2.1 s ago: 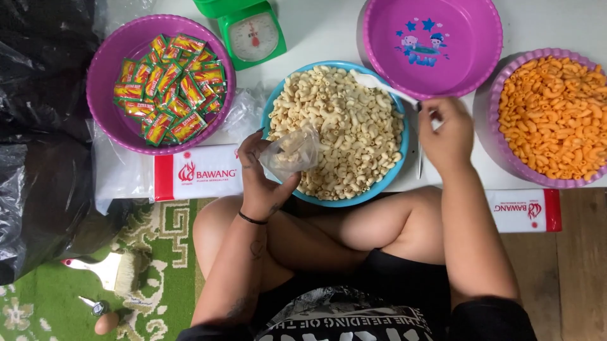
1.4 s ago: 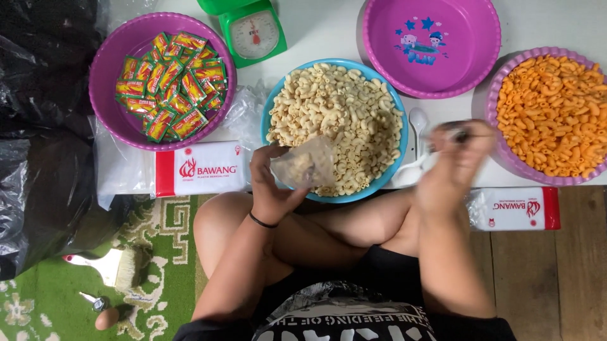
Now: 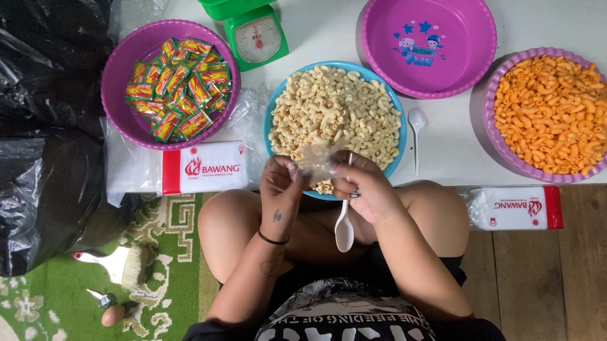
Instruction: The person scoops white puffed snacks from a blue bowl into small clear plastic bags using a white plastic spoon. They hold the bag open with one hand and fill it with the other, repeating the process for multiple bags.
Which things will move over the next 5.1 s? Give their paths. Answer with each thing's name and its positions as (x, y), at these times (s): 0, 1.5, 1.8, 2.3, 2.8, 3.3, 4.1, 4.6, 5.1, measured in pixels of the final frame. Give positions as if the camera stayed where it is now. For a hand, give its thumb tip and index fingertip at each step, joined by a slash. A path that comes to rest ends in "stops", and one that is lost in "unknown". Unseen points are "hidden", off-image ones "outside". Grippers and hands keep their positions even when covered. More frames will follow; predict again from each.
small clear plastic snack bag: (320, 161) (314, 161) (319, 164) (313, 150) (314, 158) (309, 165) (309, 168) (297, 167) (298, 168)
white plastic spoon: (345, 210) (359, 163) (355, 198) (357, 165) (398, 182) (392, 186) (383, 168) (440, 156) (425, 155)
left hand: (299, 165)/(296, 172) (289, 167)/(292, 180) (303, 163)/(303, 161) (300, 165)/(286, 158) (299, 173)/(297, 172) (317, 181)/(292, 156) (324, 173)/(308, 152) (316, 175)/(292, 145) (315, 173)/(292, 152)
right hand: (331, 167)/(332, 163) (336, 168)/(335, 151) (331, 156)/(327, 157) (333, 165)/(332, 161) (336, 163)/(333, 150) (332, 170)/(323, 149) (304, 176)/(307, 157) (488, 151)/(476, 143) (452, 155)/(438, 158)

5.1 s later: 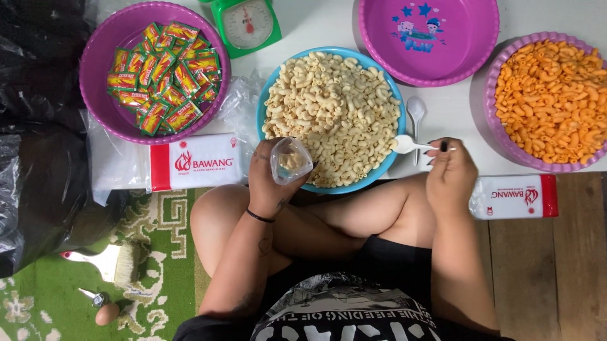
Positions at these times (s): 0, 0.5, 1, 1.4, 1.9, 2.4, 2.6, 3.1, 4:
white plastic spoon: (422, 146) (426, 151) (421, 143) (425, 145) (345, 157) (429, 130) (432, 136) (418, 140) (418, 142)
left hand: (309, 166)/(285, 144) (310, 165)/(287, 143) (310, 164)/(286, 144) (310, 167)/(289, 143) (316, 169)/(295, 140) stops
right hand: (450, 146)/(435, 148) (462, 151)/(443, 151) (456, 145)/(440, 145) (474, 150)/(455, 149) (381, 158)/(361, 158) (473, 135)/(453, 132) (472, 140)/(456, 138) (454, 139)/(435, 142) (467, 143)/(447, 143)

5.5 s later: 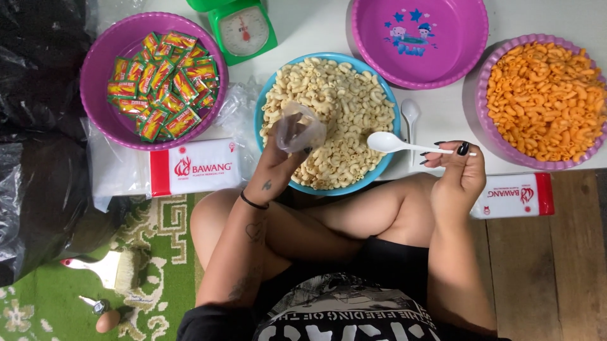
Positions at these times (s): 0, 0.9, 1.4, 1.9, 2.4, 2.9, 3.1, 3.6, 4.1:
small clear plastic snack bag: (301, 129) (301, 136) (298, 135) (303, 135) (308, 140) (309, 138) stops
white plastic spoon: (417, 148) (390, 153) (395, 153) (401, 139) (346, 143) (413, 143) (395, 150) (387, 147) (391, 147)
left hand: (298, 151)/(292, 114) (307, 150)/(290, 122) (306, 150)/(286, 120) (310, 150)/(293, 124) (313, 152)/(298, 134) (309, 151)/(296, 132) (308, 149)/(293, 131) stops
right hand: (467, 148)/(447, 151) (426, 151)/(409, 153) (438, 154)/(423, 155) (463, 138)/(446, 140) (379, 155)/(358, 149) (451, 145)/(436, 146) (434, 151)/(418, 152) (425, 151)/(408, 150) (435, 152)/(418, 151)

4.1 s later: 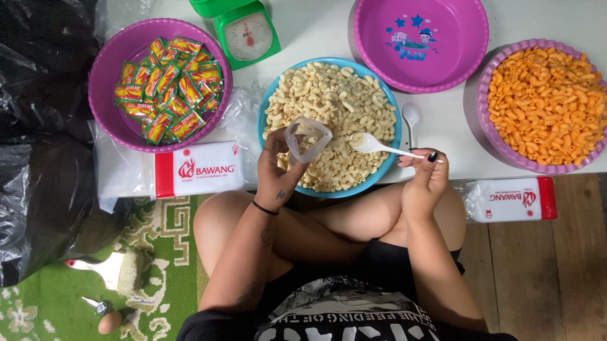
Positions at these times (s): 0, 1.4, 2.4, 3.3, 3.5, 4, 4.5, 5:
small clear plastic snack bag: (307, 139) (282, 129) (287, 131) (297, 135) (300, 136) (305, 139) (313, 146) (307, 140)
white plastic spoon: (393, 151) (356, 111) (418, 158) (409, 146) (410, 147) (389, 141) (345, 147) (414, 147)
left hand: (309, 154)/(294, 130) (289, 144)/(266, 125) (292, 144)/(272, 125) (299, 150)/(281, 128) (301, 151)/(284, 131) (306, 153)/(292, 132) (316, 156)/(301, 137) (308, 153)/(293, 133)
right hand: (437, 156)/(419, 155) (381, 131)/(365, 115) (451, 153)/(435, 159) (442, 149)/(427, 148) (451, 153)/(435, 151) (443, 140)/(422, 143) (382, 162)/(362, 157) (461, 148)/(439, 152)

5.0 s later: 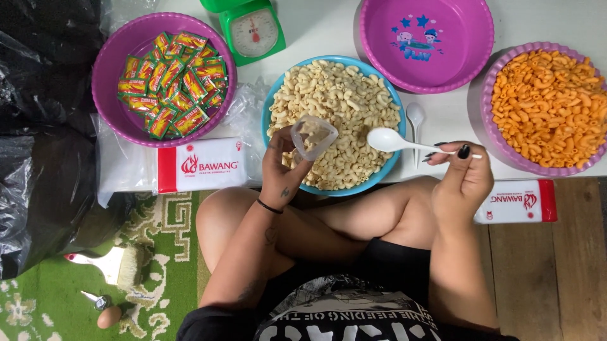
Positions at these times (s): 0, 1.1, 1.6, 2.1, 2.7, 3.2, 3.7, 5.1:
small clear plastic snack bag: (314, 137) (314, 136) (314, 136) (315, 137) (315, 136) (316, 136) (315, 137) (321, 162)
white plastic spoon: (421, 147) (409, 151) (401, 148) (413, 147) (405, 139) (400, 139) (399, 139) (329, 167)
left hand: (314, 151)/(299, 130) (315, 151)/(300, 128) (314, 149)/(300, 125) (314, 151)/(301, 130) (315, 150)/(301, 129) (315, 150)/(300, 128) (316, 150)/(302, 128) (335, 173)/(321, 140)
right hand: (469, 148)/(446, 152) (449, 156)/(433, 156) (434, 150)/(420, 151) (459, 156)/(442, 153) (442, 145)/(428, 143) (438, 146)/(424, 143) (454, 146)/(437, 146) (357, 175)/(336, 172)

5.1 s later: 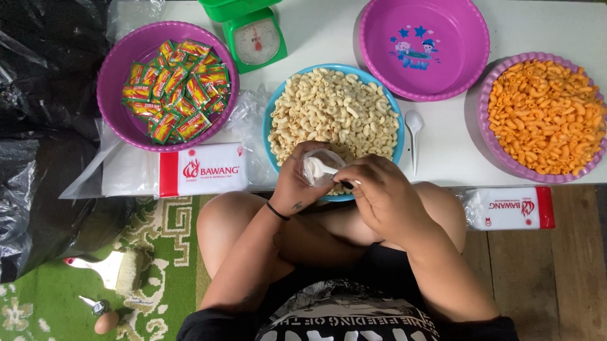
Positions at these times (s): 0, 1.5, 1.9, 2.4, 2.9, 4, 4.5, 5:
small clear plastic snack bag: (322, 166) (318, 164) (317, 158) (297, 152) (302, 152) (318, 162) (325, 167) (312, 159)
white plastic spoon: (329, 170) (332, 164) (409, 160) (387, 167) (381, 164) (330, 161) (353, 176) (371, 156)
left hand: (335, 178)/(321, 144) (332, 170)/(315, 147) (326, 167)/(307, 145) (314, 155)/(288, 141) (319, 156)/(291, 139) (331, 169)/(311, 145) (336, 175)/(318, 150) (327, 167)/(303, 142)
right hand: (357, 179)/(337, 175) (363, 187)/(340, 178) (464, 166)/(441, 165) (421, 168)/(406, 168) (417, 172)/(402, 168) (360, 180)/(336, 170) (374, 180)/(357, 186) (413, 176)/(389, 170)

